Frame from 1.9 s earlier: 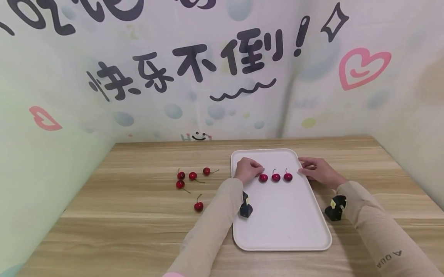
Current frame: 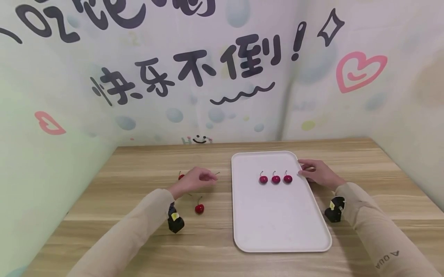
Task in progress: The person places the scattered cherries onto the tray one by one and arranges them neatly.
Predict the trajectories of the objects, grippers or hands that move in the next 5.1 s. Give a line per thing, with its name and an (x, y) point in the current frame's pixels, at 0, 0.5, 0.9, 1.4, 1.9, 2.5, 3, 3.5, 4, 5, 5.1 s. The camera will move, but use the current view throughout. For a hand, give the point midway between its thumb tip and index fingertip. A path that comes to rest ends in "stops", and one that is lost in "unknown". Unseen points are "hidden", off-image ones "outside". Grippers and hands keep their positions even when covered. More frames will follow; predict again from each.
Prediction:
red cherry: (199, 209) (199, 209) (199, 209) (198, 209) (199, 208) (200, 208) (206, 207) (214, 201) (234, 190) (250, 182) (251, 182)
left hand: (216, 181) (206, 193) (203, 195) (203, 196) (204, 197) (207, 196) (212, 195) (218, 188) (238, 178) (251, 170) (251, 171)

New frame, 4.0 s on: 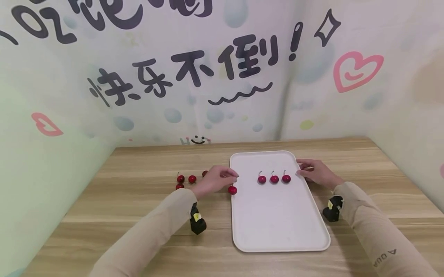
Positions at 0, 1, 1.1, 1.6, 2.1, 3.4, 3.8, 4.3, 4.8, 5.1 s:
red cherry: (232, 190) (249, 182) stops
left hand: (236, 178) (250, 170) (250, 171) (249, 171) (249, 172) (239, 168) (220, 175) (196, 179) (187, 182) (187, 185)

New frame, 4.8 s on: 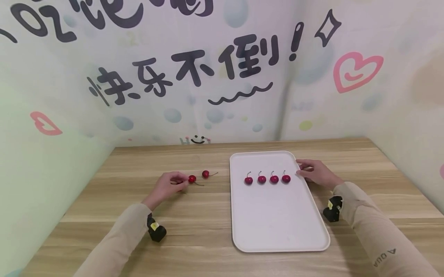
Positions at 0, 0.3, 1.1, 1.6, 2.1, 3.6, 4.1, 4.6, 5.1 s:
red cherry: hidden hidden (173, 193) (170, 196) (168, 194) (207, 201) (226, 200) (252, 202) (278, 199)
left hand: (187, 182) (187, 185) (186, 194) (182, 199) (181, 198) (213, 190) (233, 190) (256, 191) (281, 189)

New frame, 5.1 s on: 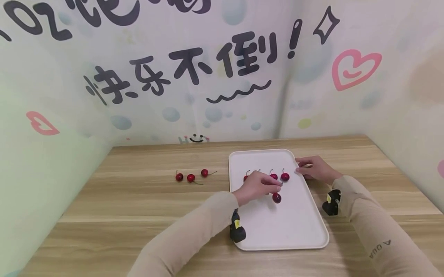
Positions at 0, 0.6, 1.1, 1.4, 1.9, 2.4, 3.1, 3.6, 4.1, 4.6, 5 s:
red cherry: (277, 198) (289, 198) (291, 200) (291, 199) (292, 199) (291, 198) (296, 198) stops
left hand: (280, 187) (291, 187) (292, 189) (292, 189) (291, 189) (290, 189) (290, 190) (291, 190) (291, 190) (291, 191) (281, 193)

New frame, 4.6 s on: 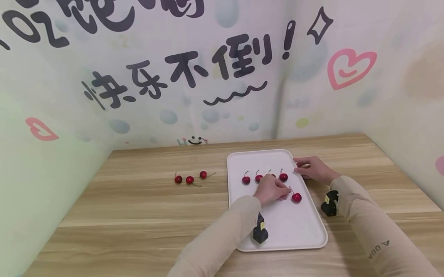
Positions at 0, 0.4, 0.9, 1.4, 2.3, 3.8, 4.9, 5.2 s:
red cherry: (203, 175) (203, 175) (203, 175) (203, 175) (203, 175) (207, 182) (209, 182) (216, 184)
left hand: (289, 191) (279, 193) (250, 195) (220, 182) (211, 172) (214, 173) (211, 173) (221, 175)

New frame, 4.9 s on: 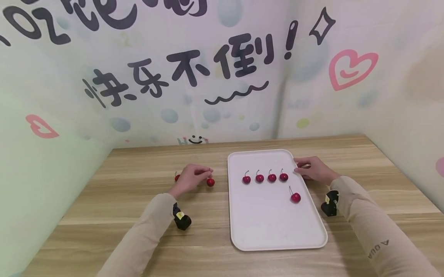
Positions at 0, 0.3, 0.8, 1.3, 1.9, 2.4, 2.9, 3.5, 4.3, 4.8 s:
red cherry: (210, 182) (217, 183) (247, 198) (267, 205) (278, 201) stops
left hand: (212, 173) (221, 174) (249, 188) (266, 194) (277, 191) stops

